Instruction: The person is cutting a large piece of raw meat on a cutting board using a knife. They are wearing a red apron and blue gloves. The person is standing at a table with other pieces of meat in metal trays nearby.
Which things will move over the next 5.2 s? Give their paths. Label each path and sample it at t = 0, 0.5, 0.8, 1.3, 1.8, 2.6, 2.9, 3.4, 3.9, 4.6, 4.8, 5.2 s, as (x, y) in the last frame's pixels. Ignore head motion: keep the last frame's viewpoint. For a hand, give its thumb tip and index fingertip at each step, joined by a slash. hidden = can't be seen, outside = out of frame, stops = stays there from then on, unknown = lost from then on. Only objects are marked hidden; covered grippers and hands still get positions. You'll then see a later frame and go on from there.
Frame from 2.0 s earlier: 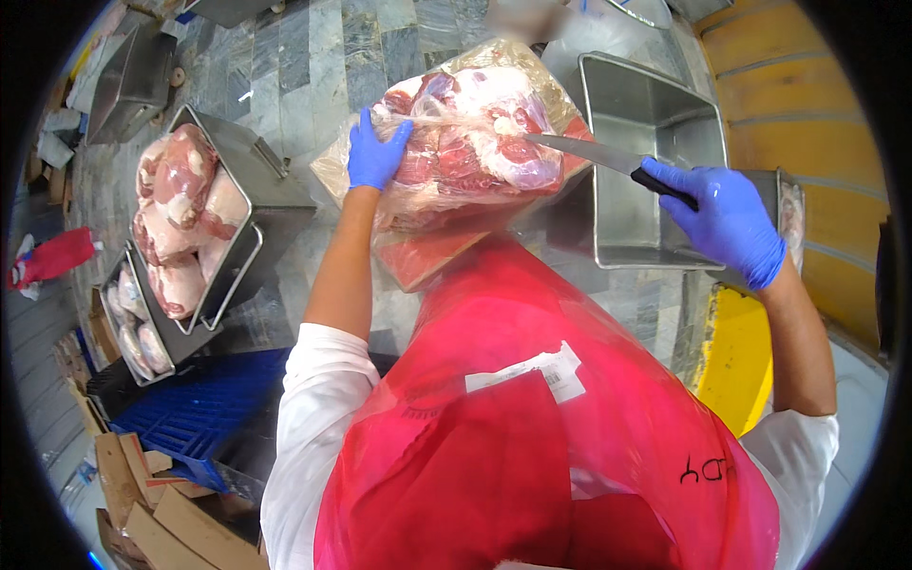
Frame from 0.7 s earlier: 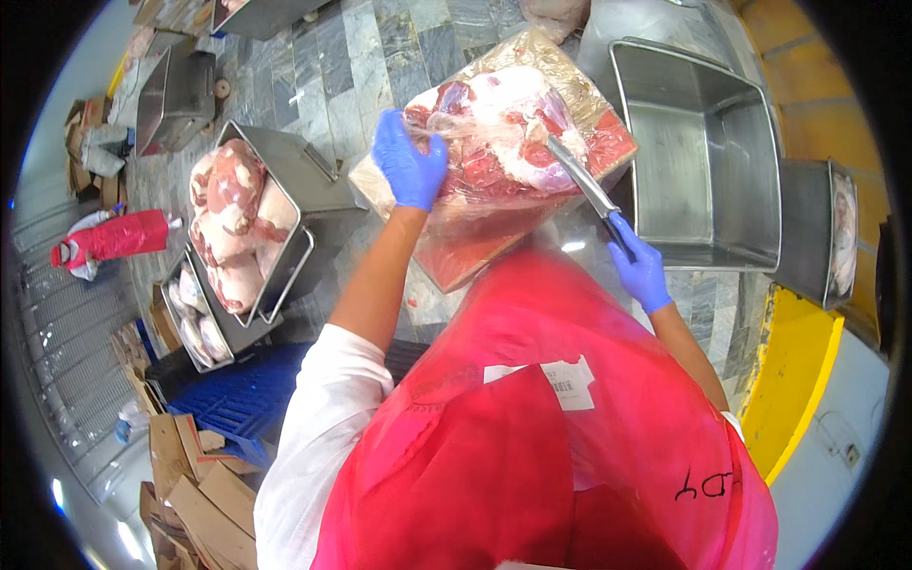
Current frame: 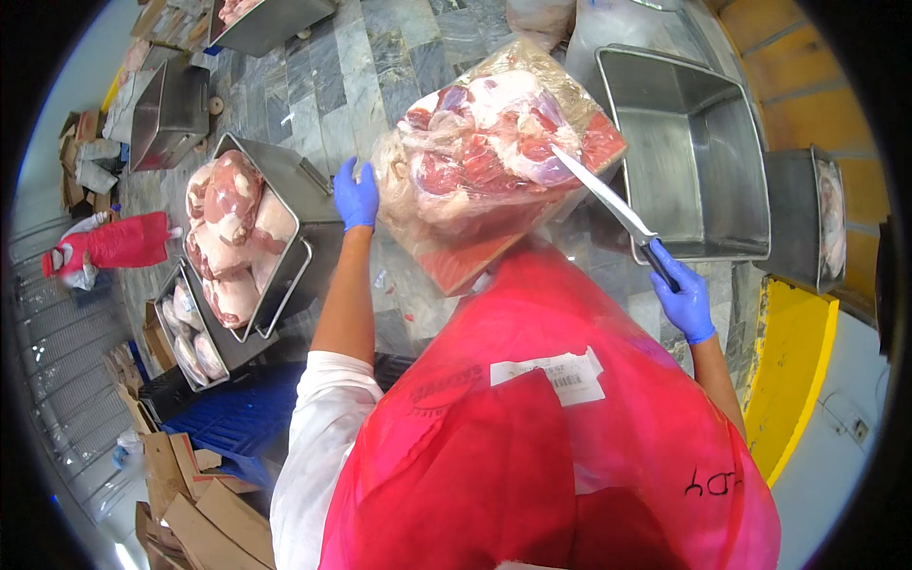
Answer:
long knife with black handle: (617, 212) (597, 185) (573, 172) (524, 154) (508, 134) (554, 180) (579, 163) (526, 115) (565, 168) (566, 194) (580, 183) (526, 121)
clear plastic wrap: (420, 199) (462, 208) (467, 214) (475, 213) (476, 215) (467, 220) (470, 214) (488, 206) (487, 208) (474, 217) (487, 211) (498, 205)
left hand: (373, 167)/(358, 158) (458, 129)/(448, 134) (451, 139)/(445, 145) (450, 144)/(447, 147) (445, 147)/(444, 142) (465, 154)/(445, 162) (454, 148)/(448, 155) (463, 149)/(459, 160) (464, 156)/(461, 169) (465, 154)/(450, 154) (475, 147)/(464, 154) (478, 152)/(473, 165)
right hand: (651, 274)/(653, 242) (646, 239)/(635, 202) (634, 218)/(615, 181) (581, 168)/(561, 149) (562, 141)/(543, 124) (604, 221)/(592, 190) (639, 210)/(619, 177) (583, 112)/(566, 98) (614, 212)/(601, 179) (606, 246)/(603, 210) (631, 241)/(621, 203) (587, 134)/(562, 117)

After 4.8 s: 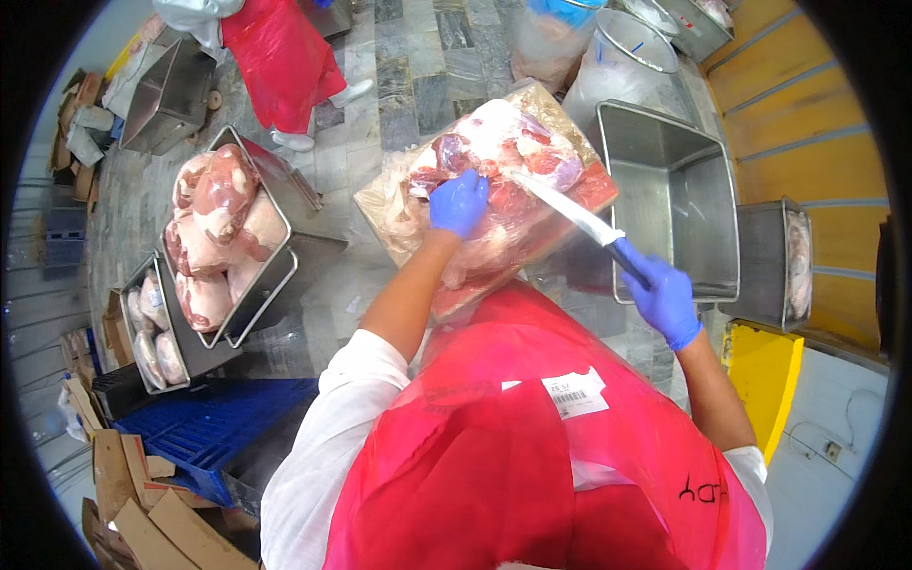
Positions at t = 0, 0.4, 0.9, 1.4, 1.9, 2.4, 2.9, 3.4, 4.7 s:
long knife with black handle: (584, 221) (552, 159) (565, 191) (549, 195) (574, 233) (565, 185) (523, 168) (566, 199) (566, 206)
left hand: (485, 179)/(472, 185) (488, 185)/(480, 196) (490, 190)/(485, 202) (492, 184)/(467, 181) (478, 167)/(461, 179) (481, 191)/(473, 199) (467, 175)/(465, 181) (472, 176)/(470, 188) (485, 197)/(479, 212)
right hand: (625, 276)/(620, 241) (606, 176)/(584, 159) (604, 233)/(589, 203) (582, 242)/(575, 214) (610, 291)/(607, 257) (617, 220)/(600, 193) (574, 161)/(564, 153) (615, 236)/(598, 205) (616, 240)/(603, 218)

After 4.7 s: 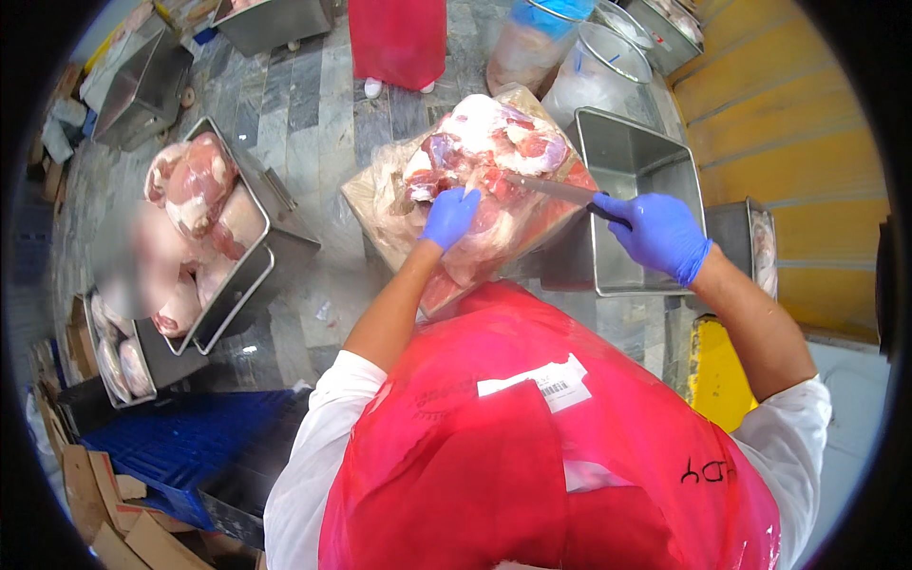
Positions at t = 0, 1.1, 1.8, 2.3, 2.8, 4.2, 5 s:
long knife with black handle: (569, 194) (533, 219) (577, 214) (561, 185) (537, 224) (550, 138) (589, 257)
clear plastic wrap: (483, 237) (480, 240) (483, 248) (488, 236) (485, 232) (507, 226) (492, 235)
left hand: (477, 192)/(468, 207) (462, 199)/(458, 213) (476, 192)/(474, 205) (488, 197)/(482, 214) (471, 202)/(463, 217) (484, 179)/(479, 189) (486, 185)/(468, 175)
right hand: (616, 224)/(602, 205) (556, 261)/(557, 237) (617, 254)/(606, 228) (603, 208)/(590, 196) (557, 266)/(559, 241) (609, 139)/(589, 131) (606, 301)/(613, 280)

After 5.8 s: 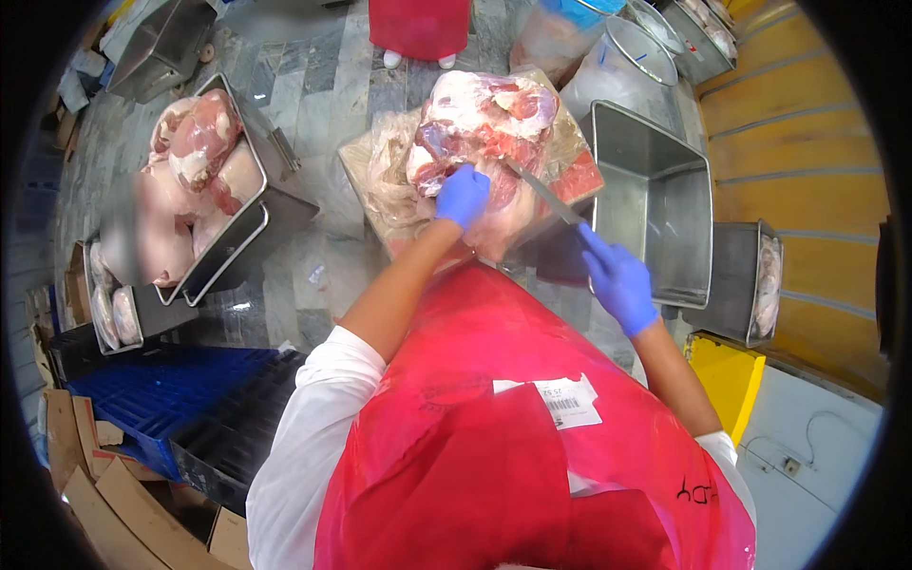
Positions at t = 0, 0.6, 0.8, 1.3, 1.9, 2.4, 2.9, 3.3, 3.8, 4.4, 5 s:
long knife with black handle: (553, 201) (518, 103) (549, 116) (573, 211) (579, 169) (560, 206) (533, 208) (565, 172) (499, 91) (589, 220) (582, 191)
clear plastic wrap: (493, 214) (497, 213) (496, 206) (496, 217) (478, 199) (478, 199) (478, 199) (498, 208) stops
left hand: (478, 172)/(473, 181) (489, 178)/(486, 185) (480, 174)/(476, 184) (500, 174)/(489, 177) (442, 119)/(418, 114) (433, 124)/(414, 118) (436, 128)/(417, 109) (499, 172)/(472, 159) (501, 172)/(479, 163) (499, 165)/(458, 161) (506, 167)/(485, 178)
right hand: (588, 256)/(585, 228) (545, 75)/(546, 68) (586, 106)/(576, 103) (611, 265)/(608, 235) (633, 211)/(620, 180) (593, 258)/(590, 226) (549, 259)/(558, 232) (614, 214)/(603, 190) (500, 66)/(489, 47) (620, 271)/(626, 249) (616, 242)/(616, 216)

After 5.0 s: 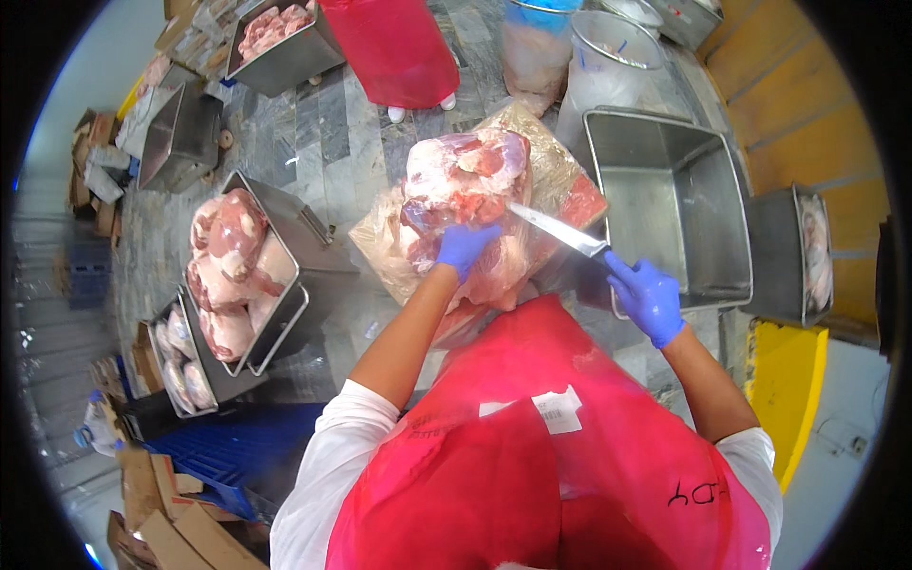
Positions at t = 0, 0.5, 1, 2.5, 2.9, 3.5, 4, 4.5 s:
long knife with black handle: (570, 235) (518, 183) (474, 179) (471, 183) (497, 166) (547, 247) (497, 215) (515, 215)
large piece of raw meat: (467, 205) (464, 200) (467, 211) (464, 213) (461, 213) (463, 212) (447, 218) (459, 226)
clear plastic wrap: (490, 269) (508, 254) (487, 268) (508, 263) (499, 269) (498, 269) (484, 273) (490, 278)
left hand: (497, 226)/(484, 238) (514, 235)/(505, 241) (474, 244)/(467, 247) (504, 231)/(500, 242) (491, 234)/(480, 242) (485, 230)/(479, 233) (474, 229)/(470, 236) (481, 242)/(475, 245)
right hand: (616, 279)/(609, 254) (554, 187)/(554, 175) (470, 157)/(467, 134) (471, 164)/(483, 140) (507, 134)/(519, 120) (588, 285)/(579, 261) (525, 221)/(516, 205) (542, 218)/(539, 209)

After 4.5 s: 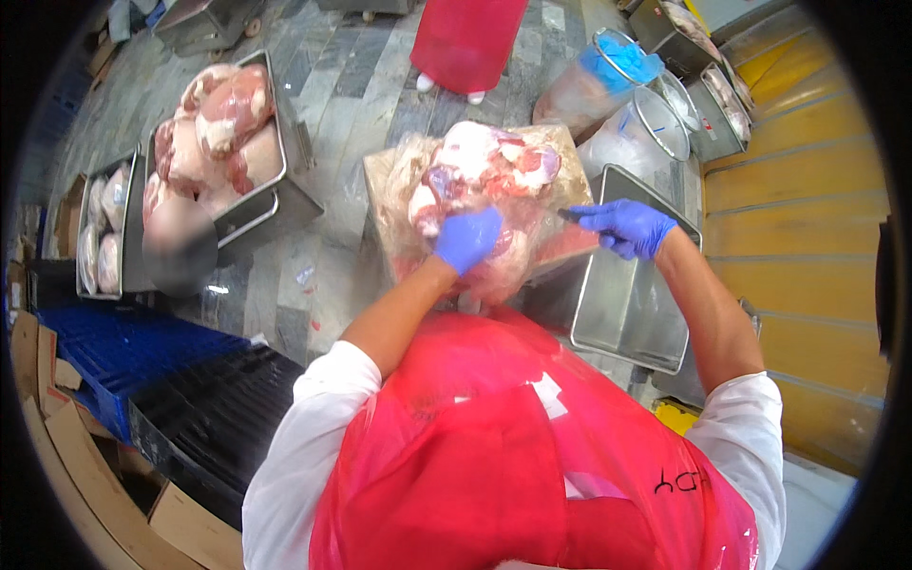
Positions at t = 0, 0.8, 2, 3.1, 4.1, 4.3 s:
long knife with black handle: (554, 211) (543, 193) (597, 241) (592, 241) (583, 217) (562, 210)
large piece of raw meat: (483, 199) (482, 197) (485, 200) (485, 201) (494, 194) (504, 196)
clear plastic wrap: (504, 256) (499, 259) (492, 253) (489, 255) (482, 239) (482, 239)
left hand: (498, 223)/(489, 224) (503, 233)/(488, 235) (497, 207)/(475, 219) (485, 205)/(482, 214) (485, 199)/(466, 196) (505, 186)/(494, 158)
right hand: (583, 223)/(573, 216) (582, 206)/(560, 195) (630, 271)/(629, 256) (630, 283)/(623, 259) (579, 266)/(592, 251) (562, 255)/(573, 242)

